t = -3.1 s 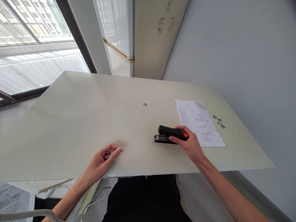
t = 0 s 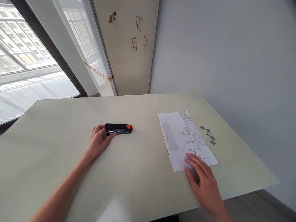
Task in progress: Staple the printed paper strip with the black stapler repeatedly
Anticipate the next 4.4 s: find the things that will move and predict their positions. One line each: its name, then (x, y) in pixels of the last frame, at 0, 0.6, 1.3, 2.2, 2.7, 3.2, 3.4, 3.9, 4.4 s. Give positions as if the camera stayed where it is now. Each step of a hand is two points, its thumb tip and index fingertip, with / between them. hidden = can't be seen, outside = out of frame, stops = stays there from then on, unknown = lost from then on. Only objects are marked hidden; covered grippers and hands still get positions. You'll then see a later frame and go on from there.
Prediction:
black stapler with orange button: (118, 129) (114, 124) (114, 124) (114, 124) (114, 124) (118, 129) (144, 141) (163, 152) (165, 150)
printed white paper: (185, 139) (185, 139) (169, 150) (112, 179) (110, 179) (113, 169) stops
left hand: (115, 134)/(113, 132) (105, 133)/(102, 127) (92, 148)/(94, 146) (98, 161)/(100, 147) (92, 154)/(93, 146) (95, 156)/(96, 147) (94, 154)/(96, 144) (95, 149)/(97, 139) (91, 146)/(93, 140)
right hand: (187, 170)/(185, 160) (182, 172)/(180, 162) (181, 174)/(183, 157) (152, 176)/(150, 171) (129, 141)/(127, 134) (118, 132)/(119, 128) (144, 145)/(144, 138) (166, 155)/(163, 148) (180, 146)/(175, 143)

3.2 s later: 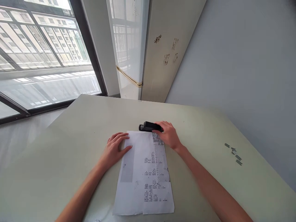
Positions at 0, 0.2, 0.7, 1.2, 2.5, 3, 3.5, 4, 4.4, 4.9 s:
black stapler with orange button: (151, 127) (175, 142) (192, 156) stops
small strip of staples: hidden (153, 122) (153, 122) (153, 122) (153, 122) (153, 122) (159, 129) (168, 139) (174, 151) (175, 153)
left hand: (131, 146)/(130, 139) (131, 145)/(131, 136) (132, 140)/(131, 132) (130, 137)/(129, 132) (185, 156)/(185, 153) (175, 156)/(173, 151) (157, 121)/(154, 121) (173, 142)/(171, 140) (178, 152)/(175, 151) (178, 156)/(176, 154)
right hand: (154, 129)/(153, 126) (179, 145)/(177, 140) (199, 160)/(193, 153) (212, 154)/(204, 151) (201, 158)/(199, 153) stops

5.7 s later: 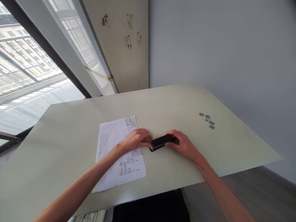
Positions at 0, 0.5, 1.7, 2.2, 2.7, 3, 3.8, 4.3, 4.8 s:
black stapler with orange button: (163, 142) (163, 141) (165, 141) (161, 142) (158, 141) stops
printed white paper: (119, 152) (119, 152) (133, 171) (135, 176) (136, 177) (137, 178) stops
left hand: (155, 148)/(150, 144) (154, 147)/(150, 143) (134, 131)/(130, 132) (146, 164)/(151, 151) (148, 166)/(152, 151) (148, 166)/(152, 151) unknown
right hand: (165, 142)/(165, 138) (165, 142)/(165, 138) (164, 143)/(165, 138) (158, 129)/(156, 130) (152, 127)/(151, 131) (153, 128)/(150, 131) stops

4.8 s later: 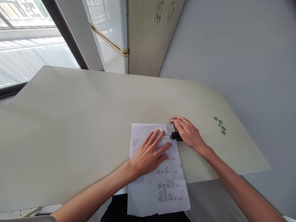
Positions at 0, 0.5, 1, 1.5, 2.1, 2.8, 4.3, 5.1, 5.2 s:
printed white paper: (156, 167) (156, 167) (156, 167) (155, 166) (151, 166) (130, 160) (126, 158) (130, 145) (132, 143)
right hand: (177, 122)/(169, 124) (177, 122)/(169, 125) (176, 122)/(169, 122) (172, 124)/(168, 118) (182, 123)/(175, 118) (198, 146)/(202, 132) (154, 117)/(151, 106) (176, 101)/(176, 94) (184, 102)/(185, 96)

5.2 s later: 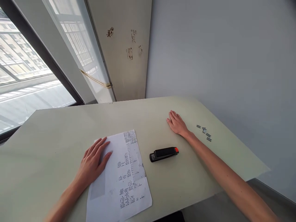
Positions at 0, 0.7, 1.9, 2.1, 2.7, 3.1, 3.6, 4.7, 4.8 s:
black stapler with orange button: (164, 154) (164, 154) (173, 153) (173, 153) (173, 153) (172, 155) (150, 165) (150, 151) (148, 150)
printed white paper: (118, 173) (127, 168) (122, 187) stops
left hand: (110, 153)/(111, 143) (112, 156)/(112, 143) (147, 166)/(149, 153) (150, 166)/(150, 148) (144, 154)/(146, 147) (139, 148)/(142, 147) (125, 141)/(132, 141) unknown
right hand: (167, 118)/(168, 112) (194, 137)/(190, 141) (186, 148)/(181, 146) (188, 148)/(181, 145) (187, 148)/(180, 146) (173, 161)/(173, 153) (149, 167)/(149, 170) (149, 154)/(151, 151) (147, 152)/(149, 149)

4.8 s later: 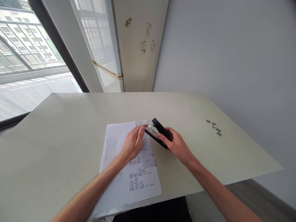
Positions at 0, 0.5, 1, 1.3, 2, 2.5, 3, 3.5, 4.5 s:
black stapler with orange button: (159, 133) (134, 109) stops
small strip of staples: hidden (133, 132) (136, 132) (149, 132) (183, 130) (213, 128) stops
left hand: (142, 125)/(149, 126) (129, 122)/(133, 125) (131, 121)/(140, 122) (146, 126)/(154, 128) (131, 141)/(130, 128) (112, 121)/(113, 121) (115, 124)/(116, 125) stops
right hand: (159, 133)/(159, 133) (134, 112)/(135, 107) (140, 130)/(136, 123) (152, 140)/(149, 139) (212, 129)/(211, 126) (173, 121)/(170, 122) stops

